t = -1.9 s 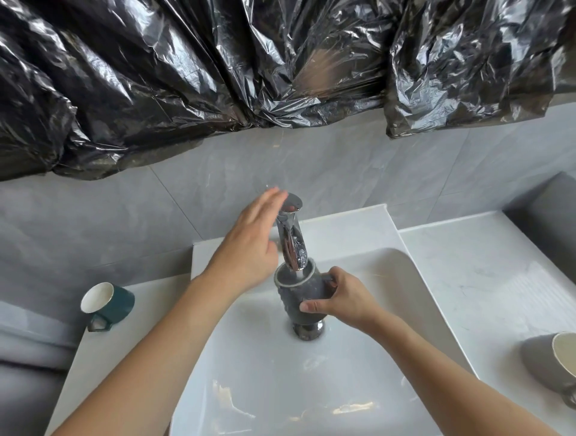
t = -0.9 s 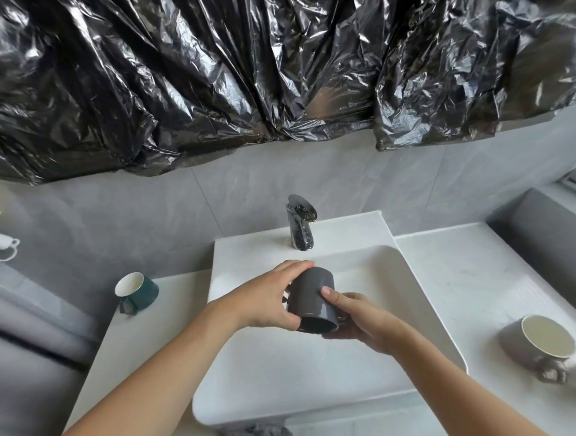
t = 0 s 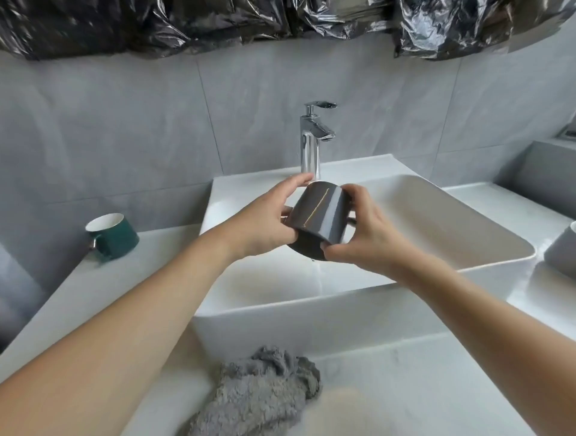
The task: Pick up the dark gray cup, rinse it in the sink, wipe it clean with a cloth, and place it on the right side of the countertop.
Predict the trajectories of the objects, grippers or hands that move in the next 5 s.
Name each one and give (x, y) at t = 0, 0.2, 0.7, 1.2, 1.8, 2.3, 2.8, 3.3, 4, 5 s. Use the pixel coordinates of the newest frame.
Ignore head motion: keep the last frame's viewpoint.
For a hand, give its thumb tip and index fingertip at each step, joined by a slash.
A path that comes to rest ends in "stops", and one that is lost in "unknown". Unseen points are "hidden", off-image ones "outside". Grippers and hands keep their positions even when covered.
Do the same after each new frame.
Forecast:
dark gray cup: (318, 218) (329, 204) (369, 284) (394, 332) (366, 207) (361, 203) (365, 202) (362, 205) (346, 189) (361, 202)
gray cloth: (256, 396) (256, 396) (262, 389) (305, 289) (345, 207) (354, 206) (366, 205) (364, 203) (347, 190) (360, 201)
left hand: (297, 233)/(315, 174) (275, 230)/(283, 177) (280, 425)/(286, 380) (354, 292)/(330, 267) (357, 201)/(352, 199) (352, 201)/(342, 200) (358, 222)/(354, 232) (369, 226)/(365, 223) (360, 202)/(371, 205) (352, 225)/(361, 224)
right hand: (321, 248)/(333, 195) (330, 212)/(353, 187) (385, 262)/(378, 269) (398, 286)/(387, 300) (359, 184)/(353, 199) (356, 192)/(353, 199) (363, 189)/(361, 198) (364, 189)/(362, 198) (350, 179)/(343, 188) (359, 188)/(352, 196)

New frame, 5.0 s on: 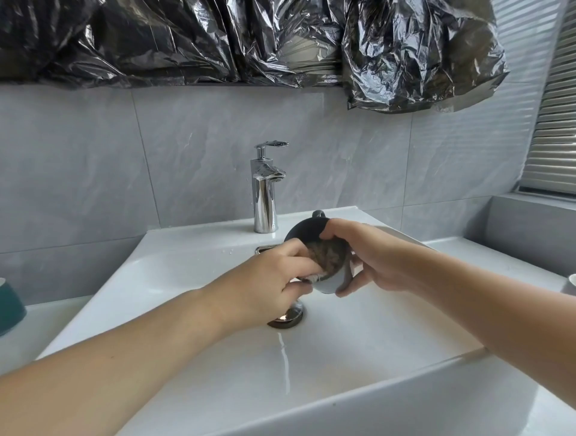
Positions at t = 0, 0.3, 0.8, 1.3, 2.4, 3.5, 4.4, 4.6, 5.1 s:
dark gray cup: (321, 254) (309, 247) (316, 238) (324, 243) (318, 243) (308, 240) (319, 245) (319, 246) (333, 255)
gray cloth: (324, 256) (312, 237) (320, 239) (326, 247) (319, 246) (311, 236) (319, 249) (318, 252) (310, 267)
left hand: (311, 285)/(322, 283) (318, 249)/(318, 261) (314, 254)/(321, 257) (315, 266)/(323, 266) (304, 269)/(320, 261) (311, 254)/(314, 249) (311, 272)/(316, 263) (305, 268)/(306, 268) (281, 270)/(281, 279)
right hand: (318, 236)/(311, 248) (308, 229)/(304, 248) (319, 224)/(313, 240) (321, 223)/(321, 235) (317, 225)/(318, 234) (310, 221)/(305, 240) (313, 221)/(312, 237) (314, 226)/(311, 239) (322, 240)/(330, 251)

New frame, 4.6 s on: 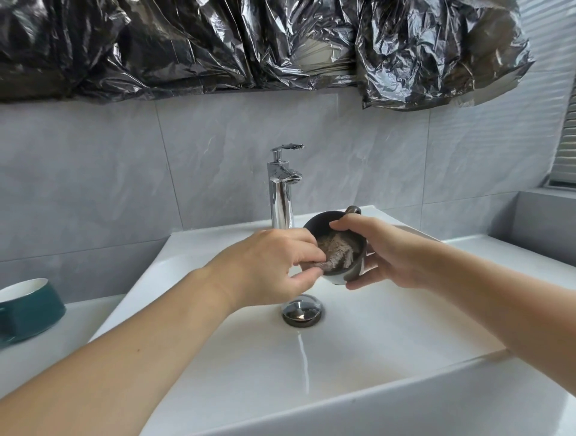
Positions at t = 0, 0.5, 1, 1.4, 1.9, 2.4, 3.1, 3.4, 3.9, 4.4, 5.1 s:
dark gray cup: (336, 246) (351, 256) (355, 286) (347, 250) (342, 254) (359, 259) (357, 265) (354, 262) (358, 246) (368, 242) (369, 248)
gray cloth: (335, 253) (328, 267) (161, 297) (253, 251) (317, 317) (311, 313) (311, 345) (315, 338) (321, 323) (322, 337) (331, 321)
left hand: (323, 268)/(323, 268) (299, 270)/(300, 279) (87, 174)/(99, 165) (175, 152)/(184, 143) (334, 251)/(319, 236) (320, 242)/(326, 240) (310, 259)/(317, 258) (314, 253)/(300, 254) (317, 251)/(306, 251) (323, 238)/(339, 228) (331, 264)/(344, 234)
right hand: (331, 227)/(328, 239) (339, 241)/(347, 251) (357, 275)/(368, 264) (329, 293)/(353, 211) (333, 280)/(333, 210) (366, 298)/(357, 223) (369, 294)/(355, 226) (358, 286)/(353, 228) (355, 275)/(367, 213) (363, 280)/(376, 210) (365, 277)/(373, 215)

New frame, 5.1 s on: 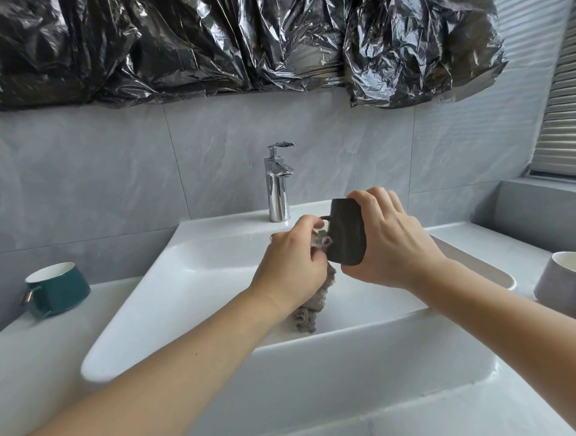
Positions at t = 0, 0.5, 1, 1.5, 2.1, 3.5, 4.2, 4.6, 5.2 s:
dark gray cup: (347, 231) (332, 248) (340, 247) (338, 252) (338, 246) (336, 244) (339, 238) (335, 230) (335, 237)
gray cloth: (314, 289) (296, 283) (307, 285) (303, 279) (297, 292) (292, 265) (309, 296) (308, 295) (295, 292)
left hand: (314, 244)/(326, 220) (271, 218)/(272, 201) (319, 237)/(328, 227) (316, 230)/(325, 225) (325, 243)/(315, 224) (305, 214)/(315, 200) (330, 249)/(349, 240) (338, 268)/(349, 244) (319, 281)/(309, 230)
right hand: (342, 255)/(351, 204) (340, 274)/(333, 213) (338, 273)/(335, 214) (340, 276)/(331, 222) (325, 277)/(326, 215) (341, 269)/(338, 210) (325, 269)/(333, 212) (326, 267)/(336, 207) (345, 268)/(349, 187)

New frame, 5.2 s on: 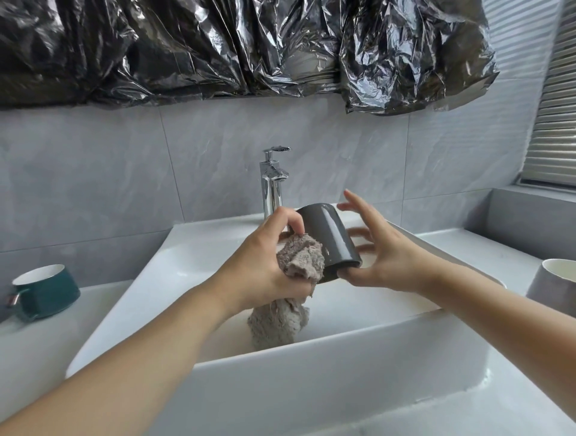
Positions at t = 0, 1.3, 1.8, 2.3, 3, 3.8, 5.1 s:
dark gray cup: (328, 241) (336, 247) (341, 259) (333, 242) (334, 246) (334, 252) outside
gray cloth: (288, 297) (294, 289) (297, 312) (287, 299) (288, 293) (288, 293) outside
left hand: (312, 285)/(302, 234) (307, 223)/(323, 215) (324, 288)/(340, 231) (317, 272)/(300, 225) (296, 261)/(311, 234) (307, 236)/(324, 229) (206, 424)/(240, 418)
right hand: (338, 272)/(343, 192) (327, 281)/(332, 217) (335, 287)/(328, 222) (335, 266)/(353, 193) (343, 270)/(345, 219) (331, 285)/(333, 226) outside/(354, 364)

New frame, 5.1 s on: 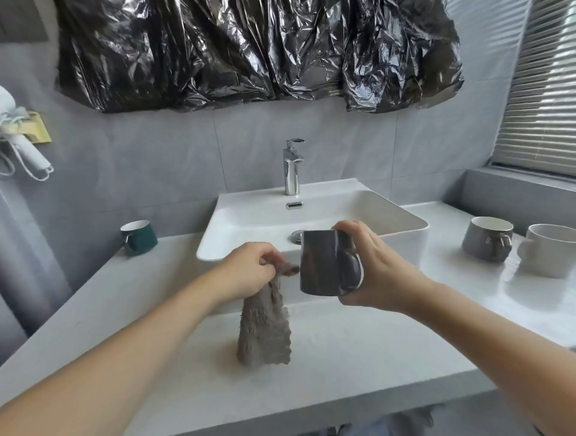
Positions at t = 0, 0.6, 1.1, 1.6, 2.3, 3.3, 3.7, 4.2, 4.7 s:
dark gray cup: (326, 263) (311, 274) (318, 272) (317, 272) (335, 280) (347, 283) (340, 285) (355, 277) (409, 263)
gray cloth: (265, 319) (265, 338) (265, 338) (265, 338) (265, 338) (329, 295) (317, 275) (275, 310) hidden
left hand: (270, 267)/(285, 264) (313, 274)/(315, 259) (323, 291)/(309, 256) (326, 281)/(306, 253) (347, 295)/(328, 254) (330, 286)/(329, 280) (314, 269)/(315, 262) (274, 283)/(273, 286) (423, 266)/(400, 256)
right hand: (342, 290)/(331, 233) (314, 308)/(322, 231) (315, 303)/(322, 261) (340, 284)/(347, 275) (359, 285)/(380, 307) (358, 288)/(368, 316) (358, 288)/(368, 318) (372, 283)/(385, 311) (444, 288)/(456, 284)

